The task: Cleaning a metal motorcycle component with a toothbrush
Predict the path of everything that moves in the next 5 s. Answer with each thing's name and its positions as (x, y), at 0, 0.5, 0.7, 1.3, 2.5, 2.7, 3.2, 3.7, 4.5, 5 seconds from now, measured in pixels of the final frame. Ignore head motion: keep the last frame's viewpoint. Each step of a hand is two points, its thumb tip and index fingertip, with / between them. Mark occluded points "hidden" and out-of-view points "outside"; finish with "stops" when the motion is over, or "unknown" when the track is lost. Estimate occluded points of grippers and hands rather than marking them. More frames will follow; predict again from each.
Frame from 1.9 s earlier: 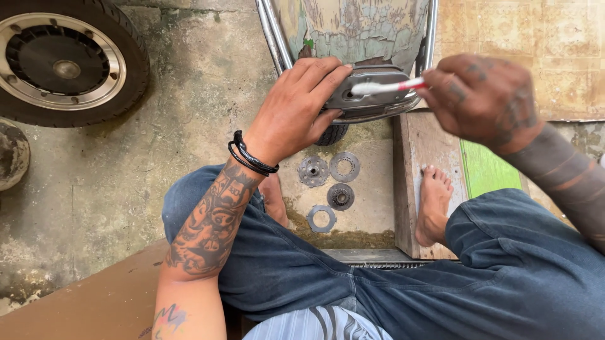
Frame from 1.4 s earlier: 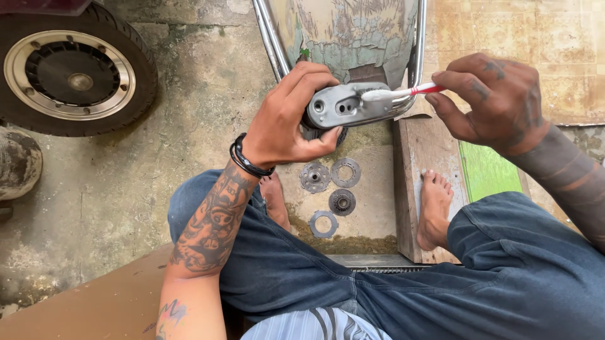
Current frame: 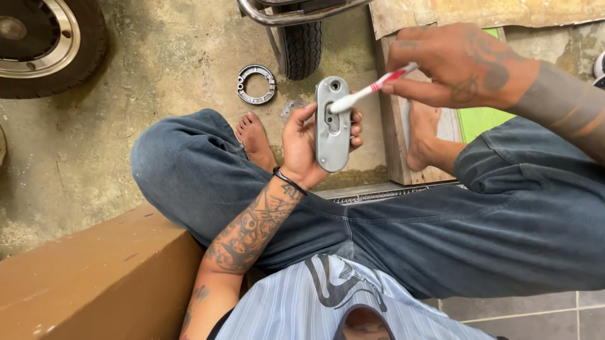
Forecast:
oval gray metal air filter: (333, 124) (317, 117) (302, 107) (283, 95) (306, 103) (308, 103) (306, 100) (305, 101) (308, 104) (310, 106)
red and white toothbrush: (375, 87) (346, 98) (346, 85) (305, 84) (330, 93) (330, 101) (338, 80) (345, 69) (335, 97) (336, 102)
left hand: (313, 107)/(356, 96) (293, 93)/(338, 84) (276, 83)/(326, 72) (262, 78)/(296, 60) (284, 84)/(314, 72) (287, 85)/(322, 75) (282, 83)/(309, 70) (281, 83)/(306, 68) (285, 86)/(313, 74) (288, 87)/(312, 76)
right hand: (383, 101)/(392, 85) (362, 94)/(370, 76) (356, 81)/(368, 59) (305, 85)/(320, 66) (332, 92)/(350, 77) (329, 100)/(347, 85) (333, 90)/(350, 79) (339, 82)/(352, 74) (337, 94)/(347, 85) (336, 103)/(346, 92)

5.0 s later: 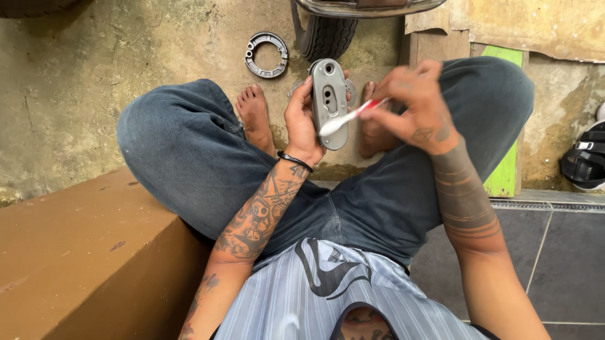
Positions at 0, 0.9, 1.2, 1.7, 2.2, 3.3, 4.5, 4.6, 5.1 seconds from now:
red and white toothbrush: (361, 110) (363, 104) (363, 104) (384, 71) (361, 105) (377, 78) (374, 84) (356, 112) (370, 96)
right hand: (361, 112)/(374, 101) (363, 103)/(378, 89) (363, 104)/(378, 90) (375, 83)/(397, 72) (363, 104)/(379, 89) (374, 82)/(386, 80) (367, 95)/(382, 84) (357, 109)/(369, 97) (369, 103)/(377, 93)

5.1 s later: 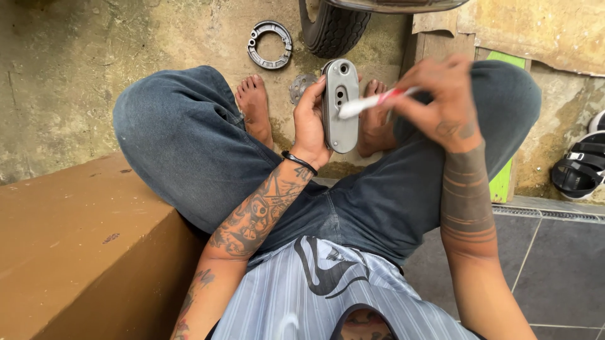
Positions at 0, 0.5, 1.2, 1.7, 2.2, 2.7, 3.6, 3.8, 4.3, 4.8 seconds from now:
red and white toothbrush: (381, 98) (390, 85) (374, 121) (387, 95) (385, 99) (373, 133) (368, 129) (378, 116) (383, 96) (368, 129)
left hand: (323, 81)/(349, 76) (324, 81)/(348, 76) (321, 80)/(348, 74) (322, 80)/(341, 76) (324, 80)/(351, 77) (323, 80)/(349, 85) (325, 79)/(345, 87) (329, 83)/(350, 92) (328, 83)/(350, 88) (324, 83)/(347, 86)
right hand: (380, 105)/(388, 96) (385, 101)/(396, 90) (378, 123)/(385, 115) (378, 106)/(388, 100) (387, 108)/(393, 97) (376, 129)/(382, 119) (369, 127)/(375, 117) (378, 121)/(382, 111) (382, 102)/(394, 93) (373, 129)/(382, 117)

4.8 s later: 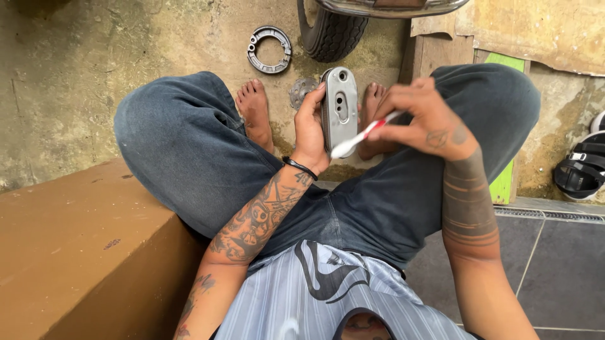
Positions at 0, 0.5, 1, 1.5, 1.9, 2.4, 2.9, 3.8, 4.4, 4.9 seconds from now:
red and white toothbrush: (367, 132) (393, 84) (369, 124) (369, 120) (369, 123) (378, 106) (378, 102) (366, 135) (379, 103) (370, 114)
right hand: (372, 132)/(381, 120) (382, 99)/(394, 90) (373, 121)/(380, 112) (375, 121)/(378, 115) (375, 119)/(381, 109) (379, 111)/(387, 104) (381, 107)/(385, 97) (368, 132)/(372, 124) (378, 114)/(382, 104) (372, 119)/(383, 106)

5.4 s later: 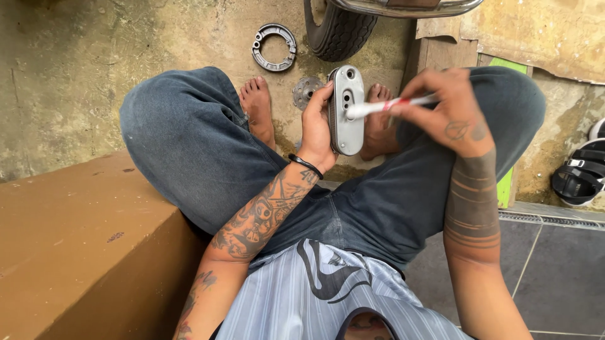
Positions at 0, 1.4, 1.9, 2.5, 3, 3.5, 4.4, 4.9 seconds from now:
red and white toothbrush: (389, 106) (373, 121) (393, 88) (372, 121) (396, 93) (374, 124) (387, 100) (376, 109)
right hand: (384, 116)/(397, 104) (376, 122)/(390, 109) (390, 101)/(406, 87) (379, 122)/(389, 105) (393, 107)/(405, 91) (378, 123)/(390, 108) (385, 108)/(399, 96) (379, 112)/(391, 99)

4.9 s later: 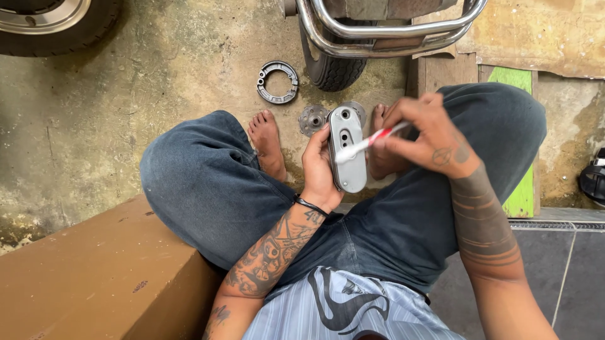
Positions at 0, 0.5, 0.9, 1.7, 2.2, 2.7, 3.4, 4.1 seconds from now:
oval gray metal air filter: (348, 148) (348, 147) (347, 147) (346, 146) (347, 148) (352, 159) (342, 170) (361, 161)
red and white toothbrush: (373, 139) (382, 129) (371, 145) (384, 121) (374, 145) (385, 137) (388, 147) (415, 154)
left hand: (327, 123)/(350, 129) (325, 121)/(349, 126) (327, 126)/(350, 123) (326, 126)/(351, 124) (326, 127)/(351, 125) (333, 135)/(359, 139) (321, 146)/(362, 140) (343, 152)/(366, 120)
right hand: (377, 142)/(387, 128) (382, 137)/(394, 123) (376, 146)/(389, 132) (384, 128)/(398, 120) (377, 145)/(390, 132) (385, 143)/(400, 131) (387, 152)/(406, 135) (414, 162)/(430, 149)

